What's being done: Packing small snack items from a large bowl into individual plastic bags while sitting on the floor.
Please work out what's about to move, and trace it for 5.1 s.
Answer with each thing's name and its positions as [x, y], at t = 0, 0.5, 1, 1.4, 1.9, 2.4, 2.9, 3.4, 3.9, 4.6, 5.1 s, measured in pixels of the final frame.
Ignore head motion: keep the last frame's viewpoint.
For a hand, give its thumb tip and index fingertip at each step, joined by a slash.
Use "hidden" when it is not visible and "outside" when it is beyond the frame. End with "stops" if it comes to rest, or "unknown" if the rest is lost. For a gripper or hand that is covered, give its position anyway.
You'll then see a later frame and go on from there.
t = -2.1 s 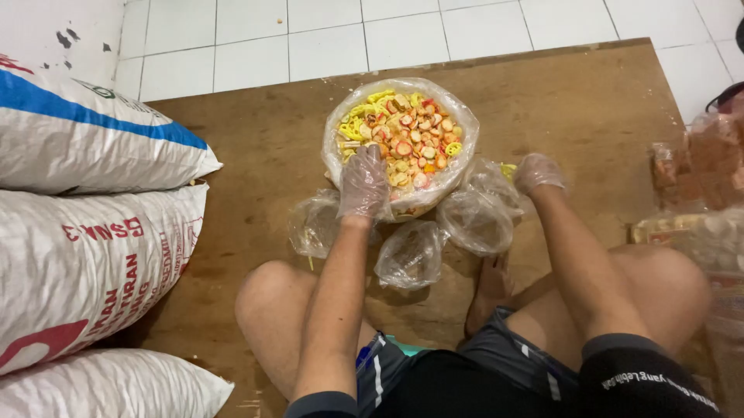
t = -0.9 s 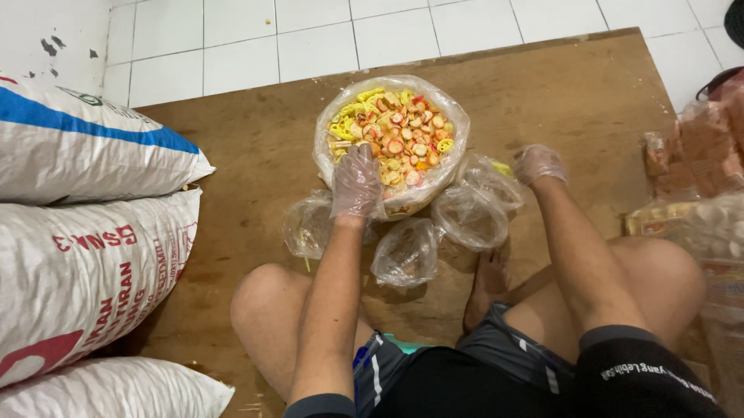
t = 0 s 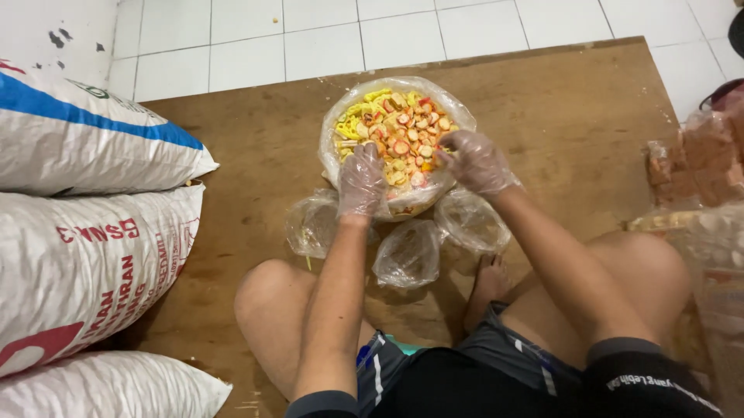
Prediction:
broken yellow cracker: hidden hidden hidden hidden hidden hidden [473, 107] [501, 157] hidden hidden [512, 124]
yellow wheel cracker: hidden hidden hidden hidden hidden [363, 123] [411, 116] [447, 140] [445, 140] [473, 134] [498, 193]
left hand: [382, 164]/[373, 157] [371, 140]/[356, 131] [354, 144]/[354, 139] [360, 155]/[358, 145] [361, 153]/[356, 153] [352, 129]/[351, 129] [400, 118]/[397, 108] [442, 139]/[441, 129] [438, 143]/[436, 134] [439, 133]/[432, 124] [357, 141]/[354, 143]
right hand: [435, 153]/[437, 143] [371, 136]/[370, 123] [349, 136]/[358, 121] [366, 124]/[369, 109] [406, 115]/[399, 99] [446, 110]/[449, 97] [472, 117]/[483, 92] [508, 161]/[502, 156] [503, 135]/[503, 131] [484, 132]/[484, 120] [505, 153]/[509, 151]

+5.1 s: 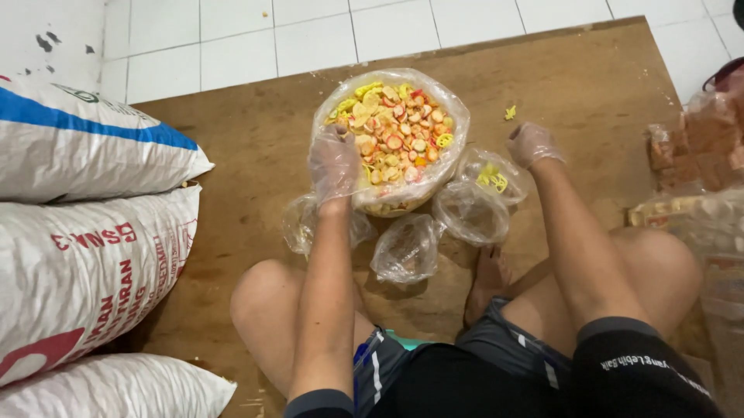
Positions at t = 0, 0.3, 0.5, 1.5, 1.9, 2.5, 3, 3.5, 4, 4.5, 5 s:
yellow wheel cracker: [366, 173] [366, 173] hidden hidden [366, 148] [411, 141] [435, 140] [453, 161] [467, 177] hidden hidden
left hand: [352, 137]/[350, 138] [352, 149]/[350, 157] [370, 164]/[367, 168] [365, 176]/[364, 174] [366, 152]/[364, 146] [414, 151]/[410, 135] [444, 156]/[433, 140] [388, 148]/[369, 139] [373, 157]/[362, 154] [373, 132]/[373, 125] [362, 124]/[353, 105]
right hand: [506, 142]/[509, 140] [481, 107]/[486, 107] [442, 125]/[442, 116] [447, 135]/[447, 120] [517, 119]/[514, 123] [498, 140]/[495, 135] [443, 147]/[448, 133] [497, 152]/[491, 151] [494, 117]/[492, 108] [404, 122]/[398, 108] [370, 115]/[364, 100]

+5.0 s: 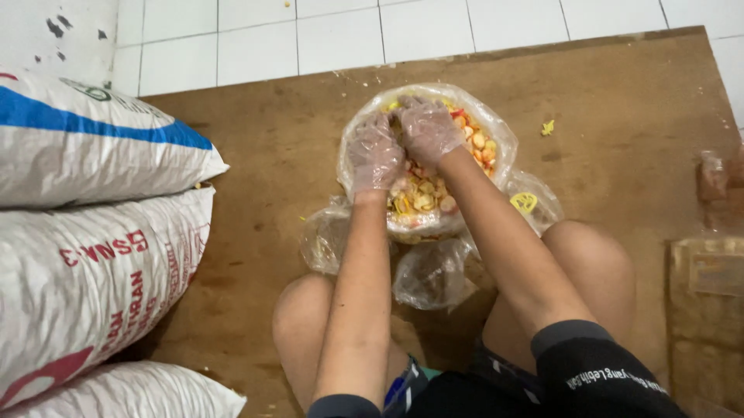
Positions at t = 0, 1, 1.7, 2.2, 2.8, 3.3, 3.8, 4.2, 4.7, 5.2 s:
yellow wheel cracker: hidden hidden hidden hidden [416, 176] [420, 178] [442, 124] [438, 138] [490, 134] [526, 181]
left hand: [387, 140]/[379, 120] [397, 140]/[379, 128] [389, 160]/[383, 159] [364, 145]/[346, 123] [379, 134]/[364, 132] [380, 140]/[372, 150] [379, 144]/[366, 143] [399, 165]/[398, 158] [426, 178]/[414, 155] [424, 179]/[414, 149]
right hand: [399, 135]/[392, 118] [414, 139]/[421, 121] [400, 118]/[417, 116] [402, 122]/[407, 112] [414, 192]/[415, 168] [424, 194]/[421, 171] [441, 144]/[443, 125] [451, 140]/[438, 128] [509, 134]/[503, 123] [548, 168]/[539, 166]

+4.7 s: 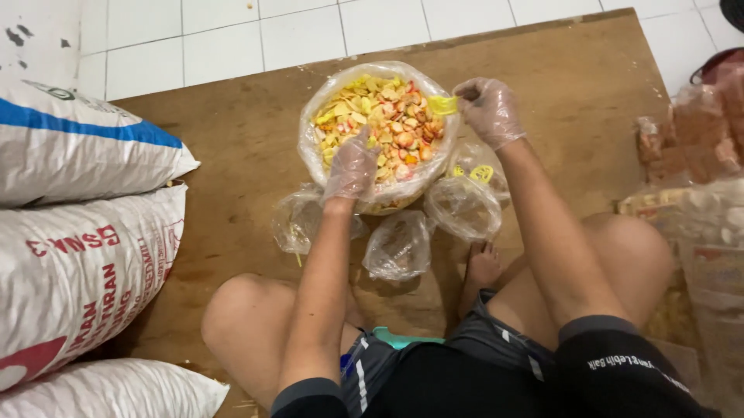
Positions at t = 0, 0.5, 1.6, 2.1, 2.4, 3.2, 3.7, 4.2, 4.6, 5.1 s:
yellow wheel cracker: [442, 104] [486, 153] hidden hidden hidden hidden hidden hidden hidden hidden
left hand: [384, 149]/[372, 129] [381, 147]/[370, 121] [319, 125]/[330, 137] [341, 127]/[330, 132] [365, 112]/[361, 112] [404, 115]/[402, 111] [393, 132]/[368, 117] [389, 130]/[369, 120] [400, 121]/[389, 108] [374, 122]/[370, 120]
right hand: [459, 104]/[452, 93] [503, 139]/[496, 138] [449, 104]/[452, 97] [478, 142]/[481, 140] [478, 135]/[482, 133] [482, 106]/[482, 98] [477, 148]/[476, 148] [479, 108]/[477, 101] [414, 100]/[413, 70] [456, 90]/[456, 82]

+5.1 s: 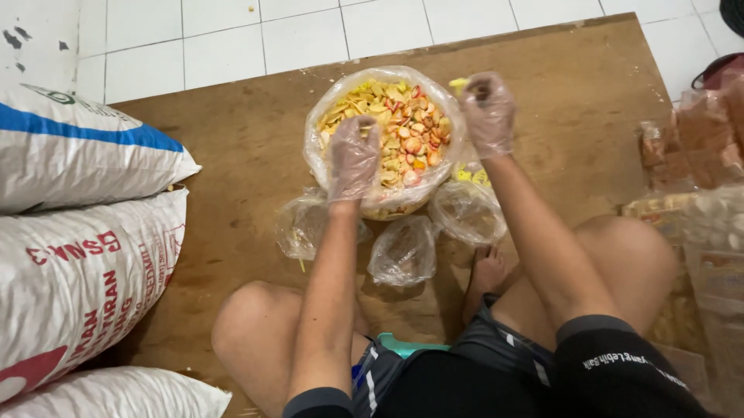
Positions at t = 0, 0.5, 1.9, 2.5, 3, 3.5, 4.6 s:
yellow cracker piece: hidden hidden hidden [387, 90] [427, 110] [487, 158] hidden
left hand: [379, 127]/[375, 125] [361, 147]/[354, 136] [386, 105]/[364, 103] [405, 99]/[381, 85] [428, 116]/[422, 115] [398, 131]/[374, 123] [393, 143]/[376, 129]
right hand: [462, 94]/[463, 87] [486, 148]/[484, 146] [416, 122]/[416, 116] [421, 121]/[418, 107] [428, 111]/[429, 109] [487, 131]/[490, 157] [375, 95]/[381, 86]

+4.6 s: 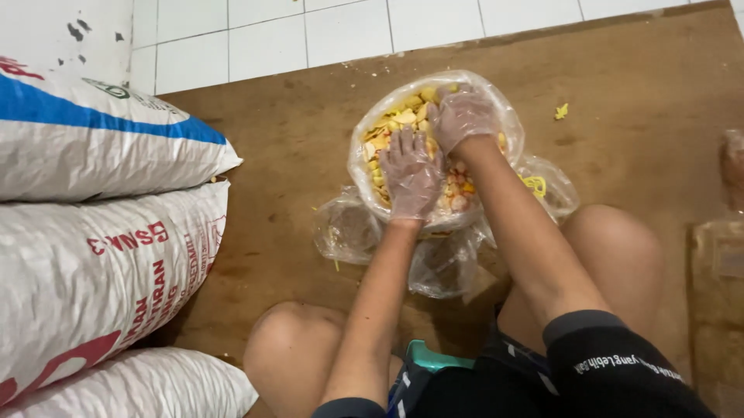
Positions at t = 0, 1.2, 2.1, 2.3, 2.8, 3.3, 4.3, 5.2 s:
thin yellow cracker piece: hidden hidden hidden hidden hidden hidden [438, 123] [451, 136]
left hand: [440, 153]/[422, 137] [439, 151]/[419, 135] [437, 145]/[412, 134] [415, 126]/[393, 121] [411, 118]/[390, 121] [411, 118]/[393, 116] [443, 126]/[440, 113] [451, 140]/[454, 125]
right hand: [424, 100]/[430, 90] [427, 106]/[441, 102] [448, 130]/[443, 117] [445, 148]/[442, 138] [447, 148]/[445, 139] [447, 145]/[440, 138] [483, 113]/[490, 102] [538, 158]/[533, 156]

